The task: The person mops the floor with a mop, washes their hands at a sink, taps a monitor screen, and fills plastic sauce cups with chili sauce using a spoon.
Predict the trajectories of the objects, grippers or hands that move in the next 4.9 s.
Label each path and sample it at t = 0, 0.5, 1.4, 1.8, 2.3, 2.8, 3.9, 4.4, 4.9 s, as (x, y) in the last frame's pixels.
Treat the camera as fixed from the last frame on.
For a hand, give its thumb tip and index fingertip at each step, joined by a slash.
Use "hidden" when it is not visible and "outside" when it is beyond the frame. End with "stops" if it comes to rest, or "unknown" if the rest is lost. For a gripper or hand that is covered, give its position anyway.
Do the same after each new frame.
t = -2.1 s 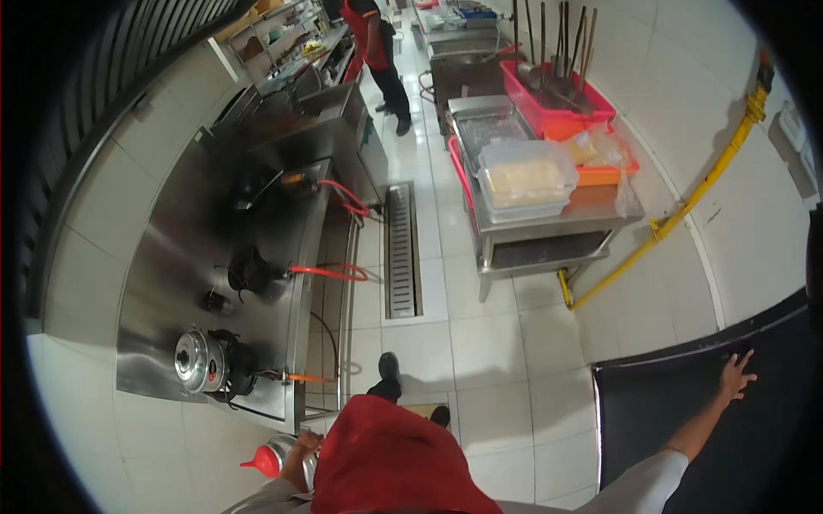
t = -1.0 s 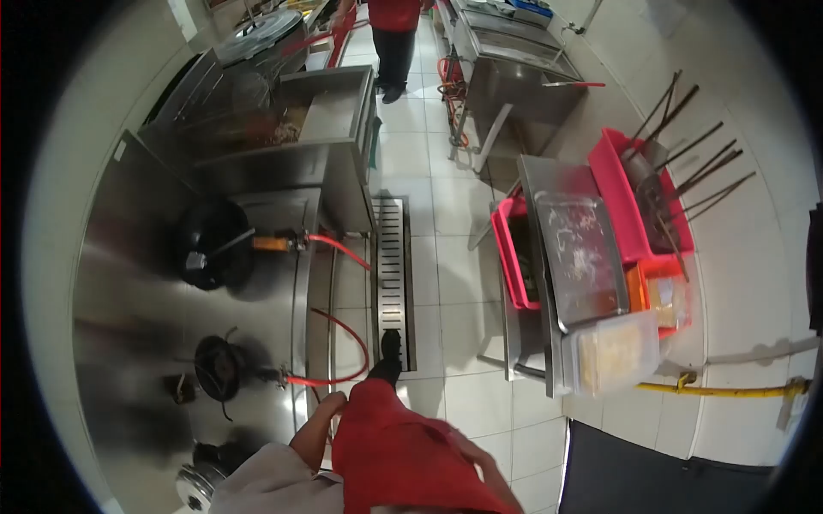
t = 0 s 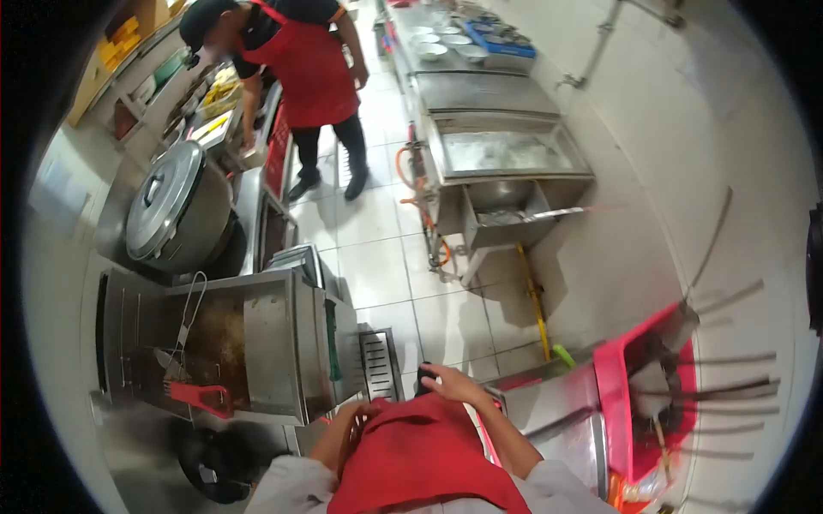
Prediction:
left hand: (376, 413)/(372, 418) (378, 282)/(370, 285) (360, 127)/(360, 131) (382, 84)/(378, 89) (366, 70)/(363, 74) (365, 47)/(363, 51) (328, 18)/(328, 20) (328, 9)/(326, 11) outside
right hand: (422, 383)/(422, 367) (375, 212)/(368, 208) (383, 49)/(382, 52) (446, 31)/(454, 35) (436, 30)/(443, 34) (435, 14)/(439, 15) (358, 3)/(359, 5) outside/(356, 0) outside

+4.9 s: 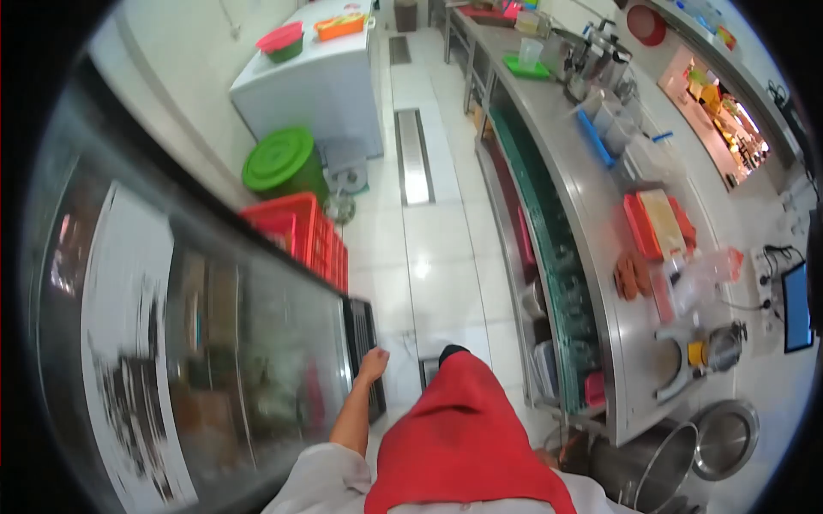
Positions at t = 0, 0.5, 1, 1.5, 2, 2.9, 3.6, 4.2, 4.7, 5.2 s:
left hand: (386, 354)/(385, 357) (371, 213)/(366, 221) (374, 104)/(371, 109) (397, 49)/(394, 53) (406, 33)/(404, 36) (437, 8)/(436, 10) (495, 16)/(496, 20) (495, 11)/(497, 12) (496, 17)/(496, 18) (487, 9)/(489, 11)
right hand: (524, 447)/(524, 455) (481, 188)/(483, 195) (452, 94)/(454, 98) (450, 36)/(450, 39) outside (498, 10)/(499, 11) (496, 13)/(497, 16) (502, 23)/(499, 22) outside outside

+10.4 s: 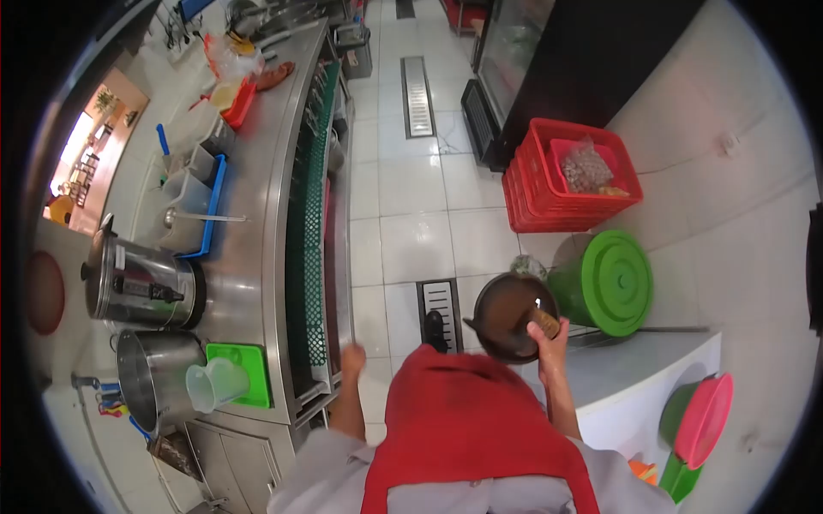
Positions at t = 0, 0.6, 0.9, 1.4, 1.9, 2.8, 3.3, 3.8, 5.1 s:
dark stone mortar with pestle: (514, 317) (483, 101) (459, 37) outside outside outside outside outside outside
left hand: (359, 345)/(359, 350) (353, 167)/(352, 171) (384, 133)/(383, 143) (375, 42)/(375, 47) (376, 12)/(377, 15) outside outside outside outside
right hand: (530, 326)/(551, 317) (489, 88)/(504, 92) (463, 24)/(475, 28) outside outside outside outside outside outside

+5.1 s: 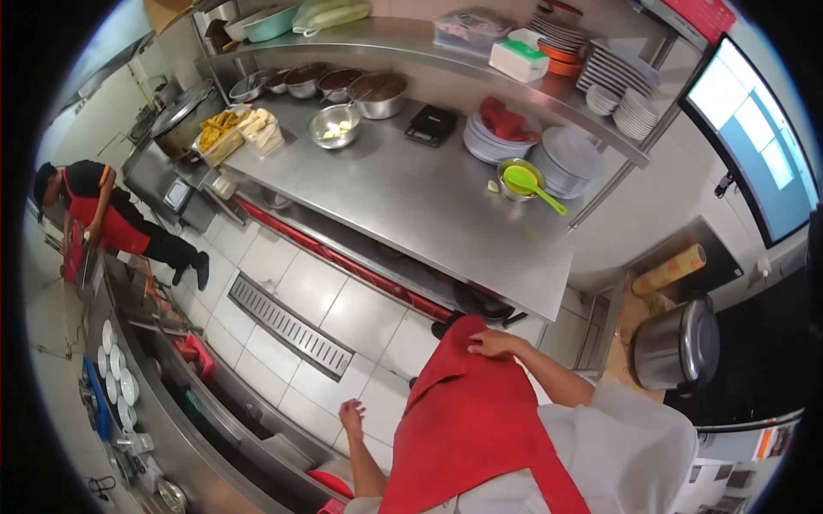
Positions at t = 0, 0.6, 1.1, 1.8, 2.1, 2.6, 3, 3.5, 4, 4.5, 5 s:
stainless steel mixing bowl: (336, 126) (336, 126) (336, 126) (336, 126) (336, 126) (335, 134) (355, 163) (421, 244) (477, 429) outside outside
small cucumber end piece: (492, 186) (453, 187) (421, 189) (360, 98) (337, 90) (330, 107) hidden hidden hidden hidden hidden
left hand: (351, 400)/(355, 398) (388, 437)/(383, 437) (369, 346)/(369, 350) (310, 247)/(311, 252) (290, 152)/(293, 157) (306, 132)/(305, 124) (315, 153)/(317, 131) (382, 209)/(401, 189) (462, 430)/(490, 420) outside/(568, 513) (599, 488)/(601, 484)
right hand: (468, 350)/(470, 339) (478, 182)/(480, 179) (420, 185)/(417, 188) (358, 97)/(361, 92) (334, 94)/(337, 85) (329, 112)/(331, 103) (328, 148)/(333, 134) (429, 257)/(463, 257) (435, 455)/(442, 455) outside outside

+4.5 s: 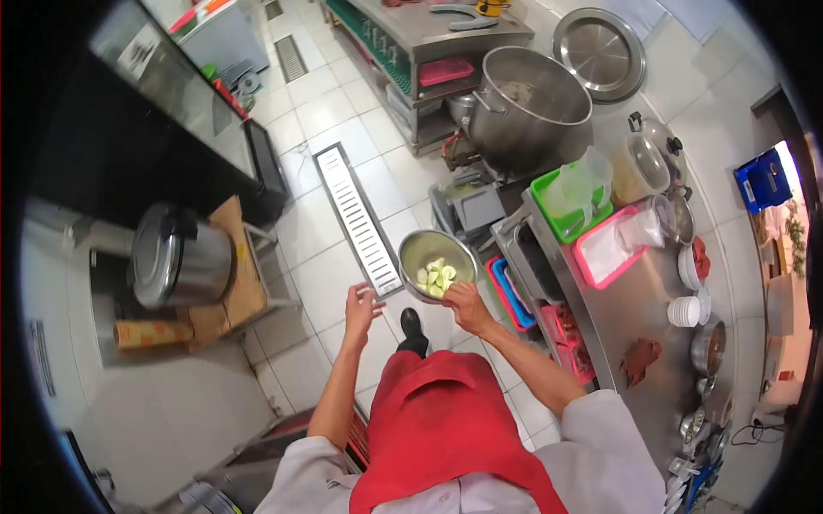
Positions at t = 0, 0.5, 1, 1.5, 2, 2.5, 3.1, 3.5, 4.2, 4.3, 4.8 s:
stainless steel mixing bowl: (436, 266) (454, 170) (471, 181) (450, 194) (392, 421) outside outside stops
left hand: (372, 290)/(366, 284) (322, 242)/(318, 239) (317, 187)/(317, 192) (388, 140)/(388, 145) (419, 234)/(418, 236) (439, 378)/(438, 373) (515, 486)/(515, 480) outside outside outside outside
right hand: (448, 302)/(449, 302) (457, 164)/(455, 169) (476, 163)/(477, 161) (433, 153)/(433, 149) (350, 398)/(358, 401) outside outside outside outside outside outside

